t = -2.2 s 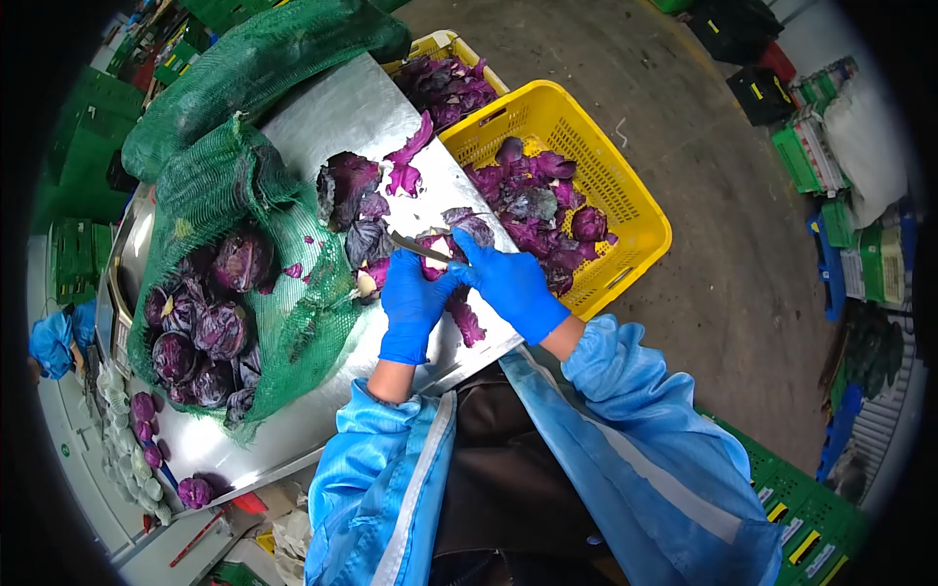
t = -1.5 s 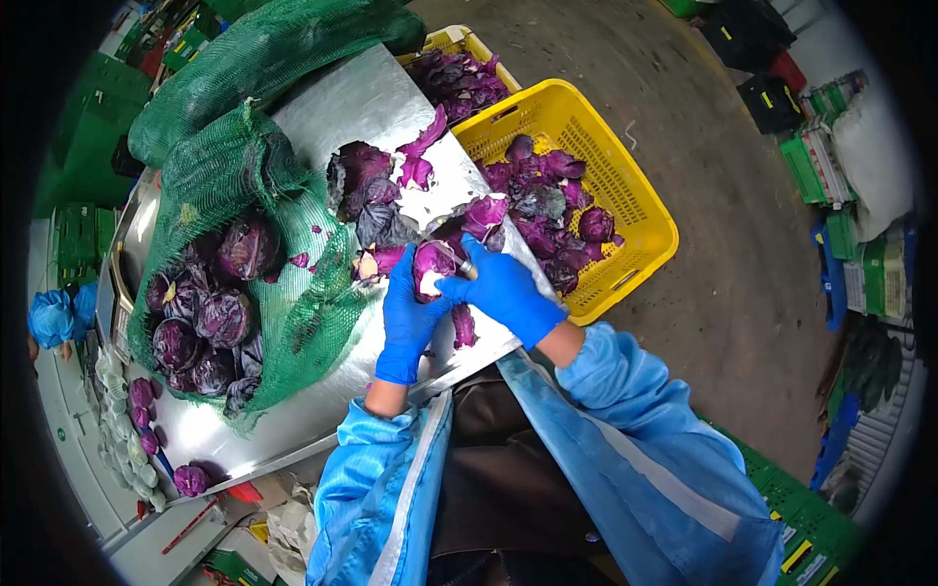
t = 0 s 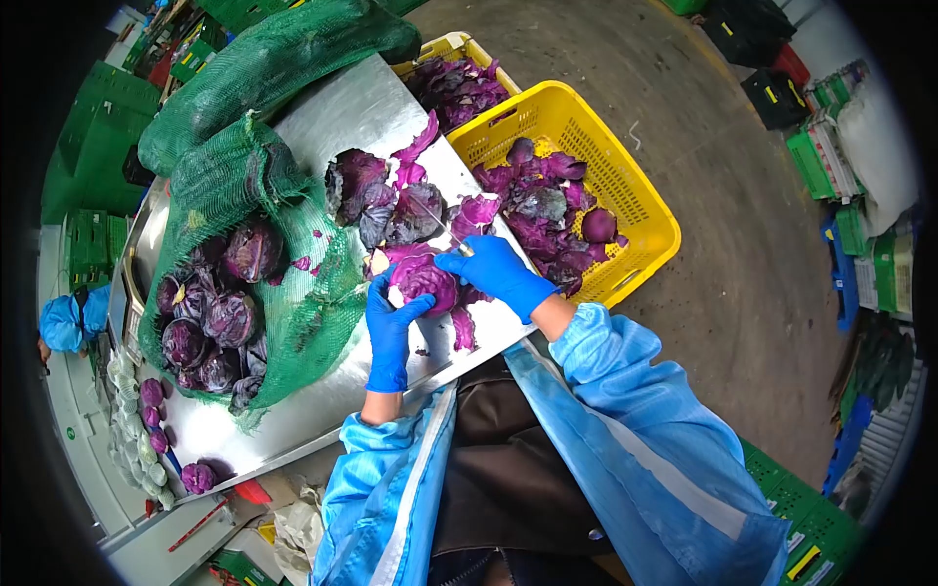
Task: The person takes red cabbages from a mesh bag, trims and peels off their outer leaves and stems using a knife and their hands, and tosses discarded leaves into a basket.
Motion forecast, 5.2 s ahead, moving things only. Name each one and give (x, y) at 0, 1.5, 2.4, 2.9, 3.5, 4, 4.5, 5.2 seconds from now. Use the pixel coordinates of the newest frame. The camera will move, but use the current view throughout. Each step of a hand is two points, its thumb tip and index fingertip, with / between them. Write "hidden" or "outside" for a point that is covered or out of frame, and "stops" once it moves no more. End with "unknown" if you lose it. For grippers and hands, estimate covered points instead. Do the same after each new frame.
knife: (454, 242) (432, 226) (439, 266) (420, 254) (433, 218) (399, 264) (423, 289) (458, 271)
red cabbage: (422, 284) (400, 302) (395, 312) (340, 340) (226, 439) (148, 390) stops
red cabbage: (183, 343) (183, 343) (183, 343) (183, 343) (183, 343) (183, 335) (272, 328) (423, 266)
left hand: (431, 300)/(397, 268) (368, 317)/(382, 288) (346, 309)/(394, 280) (324, 335)/(351, 304) (232, 459)/(233, 428) (194, 346)/(166, 315) (271, 356)/(229, 310) (446, 281)/(388, 241)
right hand: (437, 268)/(465, 265) (428, 289)/(435, 287) (413, 291)/(413, 246) (424, 274)/(427, 272) (434, 243)/(434, 248) (407, 290)/(408, 291) (419, 301)/(415, 285) (467, 294)/(479, 290)

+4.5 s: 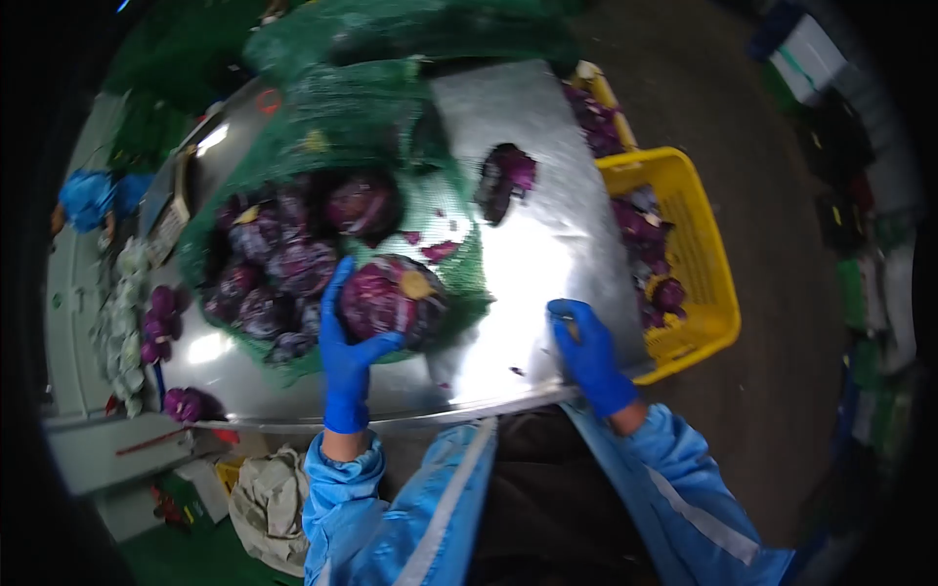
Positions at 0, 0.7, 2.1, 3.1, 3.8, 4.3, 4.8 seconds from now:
knife: (564, 315) (588, 307) (593, 302) (582, 282) (593, 245) (580, 274) (596, 273)
red cabbage: (391, 302) (558, 290) (550, 295) (535, 298) (559, 303) (553, 300) (557, 293)
left hand: (402, 339)/(350, 264) (583, 314)/(540, 256) (571, 319)/(542, 259) (557, 323)/(505, 276) (571, 336)/(549, 269) (547, 332)/(515, 267) (572, 319)/(536, 259)
right hand: (556, 325)/(558, 309) (592, 331)/(600, 330) (579, 299)/(600, 259) (590, 294)/(596, 284) (595, 248)/(602, 251) (565, 298)/(567, 266) (581, 279)/(583, 268)

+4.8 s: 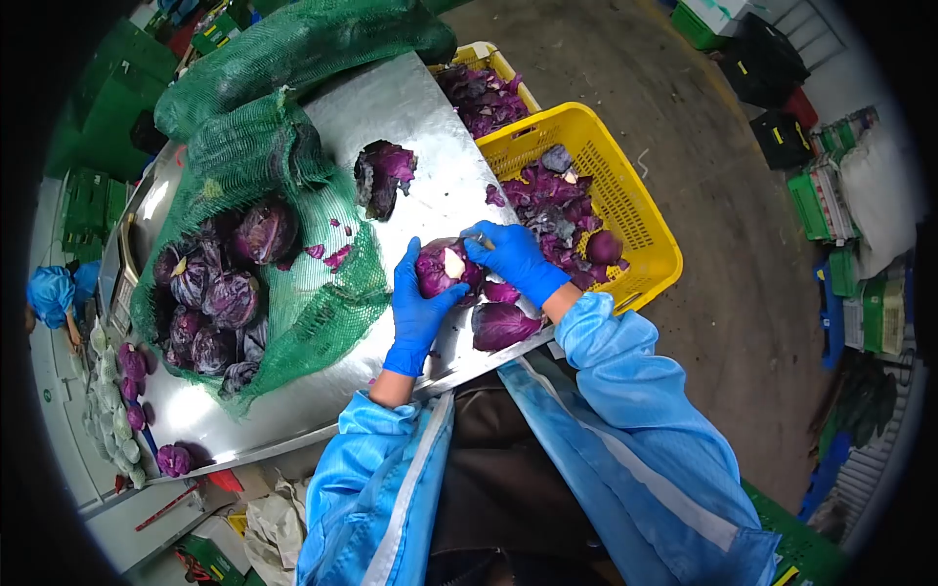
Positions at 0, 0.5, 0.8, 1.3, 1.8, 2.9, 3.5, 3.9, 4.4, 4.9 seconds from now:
knife: (478, 240) (460, 256) (427, 251) (431, 248) (477, 218) (454, 260) (448, 245) (444, 193) (463, 240) (473, 260)
red cabbage: (447, 270) (437, 282) (438, 263) (445, 260) (451, 277) (423, 283) (428, 282) (426, 283) (431, 265) (438, 271)
left hand: (463, 291)/(414, 242) (449, 301)/(404, 247) (468, 284)/(429, 235) (465, 282)/(409, 237) (478, 302)/(420, 243) (444, 317)/(393, 251) (455, 304)/(393, 261) (451, 309)/(392, 252) (447, 279)/(401, 241) (452, 296)/(411, 245)
right hand: (461, 250)/(466, 239) (448, 276)/(447, 226) (460, 282)/(459, 227) (448, 252)/(454, 232) (468, 197)/(478, 205) (449, 280)/(457, 262) (431, 268)/(453, 257) (458, 226)/(466, 201) (451, 257)/(457, 243) (462, 287)/(472, 262)

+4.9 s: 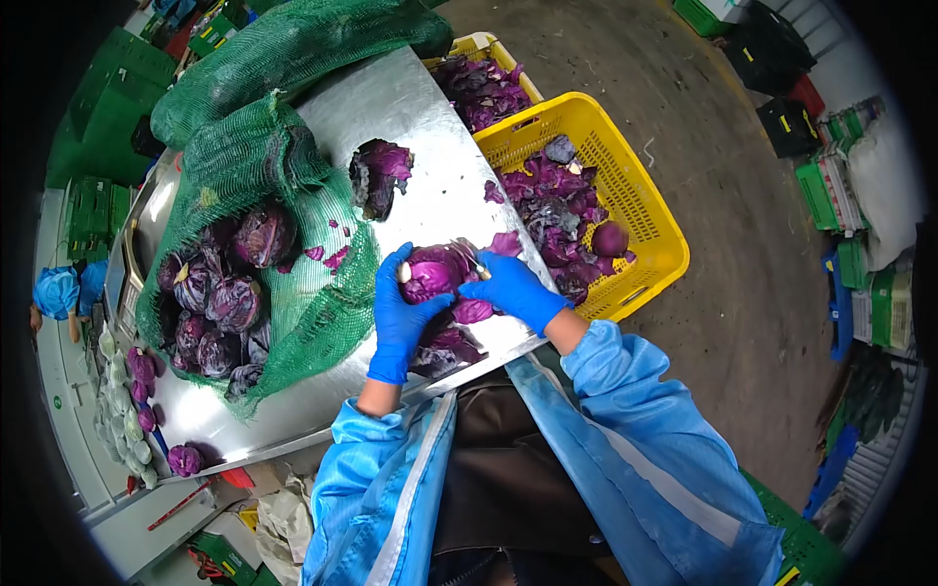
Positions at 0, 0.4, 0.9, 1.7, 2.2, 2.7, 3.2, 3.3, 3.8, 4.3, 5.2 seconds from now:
knife: (472, 259) (490, 210) (454, 219) (505, 192) (470, 230) (503, 231) (444, 253) (433, 252) (426, 272) (439, 293) (495, 278)
red cabbage: (434, 274) (406, 254) (442, 280) (399, 290) (411, 293) (311, 357) (212, 430) (147, 414) stops
red cabbage: (218, 353) (218, 353) (218, 353) (218, 353) (218, 353) (218, 353) (218, 353) (218, 353) (216, 351) (219, 374) (447, 265)
left hand: (450, 298)/(407, 248) (379, 258)/(380, 240) (424, 286)/(420, 257) (354, 292)/(384, 261) (352, 307)/(392, 270) (254, 377)/(280, 333) (201, 444)/(207, 427) (189, 401)/(183, 392) (216, 341)/(205, 366) (207, 394)/(212, 374) (461, 306)/(410, 234)
right hand: (460, 288)/(471, 261) (504, 243)/(515, 233) (445, 236)/(444, 212) (509, 218)/(525, 198) (467, 274)/(467, 259) (506, 238)/(504, 245) (450, 269)/(450, 278) (436, 274)/(436, 280) (432, 303)/(431, 302) (430, 310)/(435, 305) (489, 286)/(495, 278)

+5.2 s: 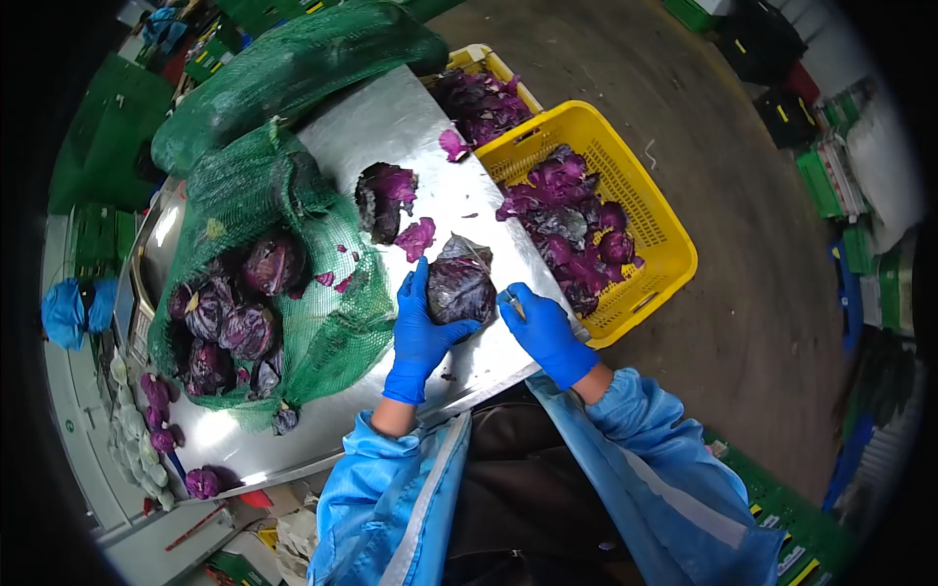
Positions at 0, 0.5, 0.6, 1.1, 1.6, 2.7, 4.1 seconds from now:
knife: (507, 297) (486, 288) (485, 286) (483, 281) (562, 220) (454, 293) (438, 260)
red cabbage: (459, 287) (455, 287) (453, 285) (452, 295) (454, 311) (447, 311) (447, 293)
left hand: (476, 327)/(420, 259) (471, 324)/(413, 263) (472, 317)/(413, 260) (466, 329)/(408, 273) (477, 334)/(423, 284) (478, 337)/(420, 287) (477, 309)/(414, 266)
right hand: (502, 306)/(507, 298) (499, 314)/(511, 311) (498, 311)/(511, 309) (490, 310)/(487, 264) (556, 239)/(560, 225) (445, 308)/(444, 279) (462, 286)/(478, 274)

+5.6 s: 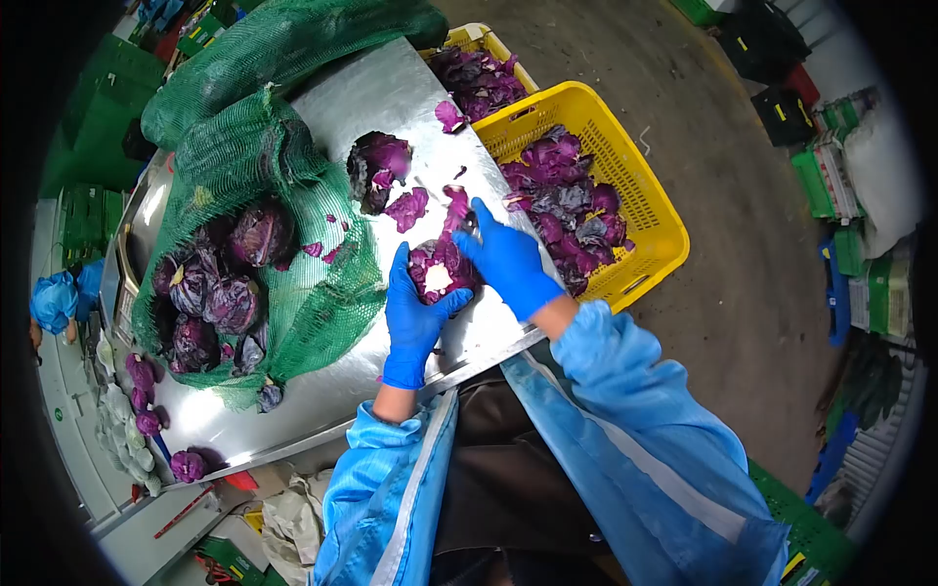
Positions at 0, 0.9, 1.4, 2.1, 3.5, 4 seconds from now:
knife: (472, 223) (511, 240) (463, 239) hidden (459, 248) (456, 249)
red cabbage: (441, 272) (425, 278) (425, 281) (445, 291) (443, 284) (448, 278)
left hand: (470, 298)/(409, 247) (439, 298)/(393, 251) (437, 304)/(393, 256) (447, 327)/(424, 247) (465, 306)/(405, 261) (465, 310)/(425, 244)
right hand: (457, 241)/(481, 207) (508, 250)/(515, 248) (446, 268)/(460, 252) (448, 289)/(448, 219) (449, 277)/(456, 243) (444, 282)/(440, 229)

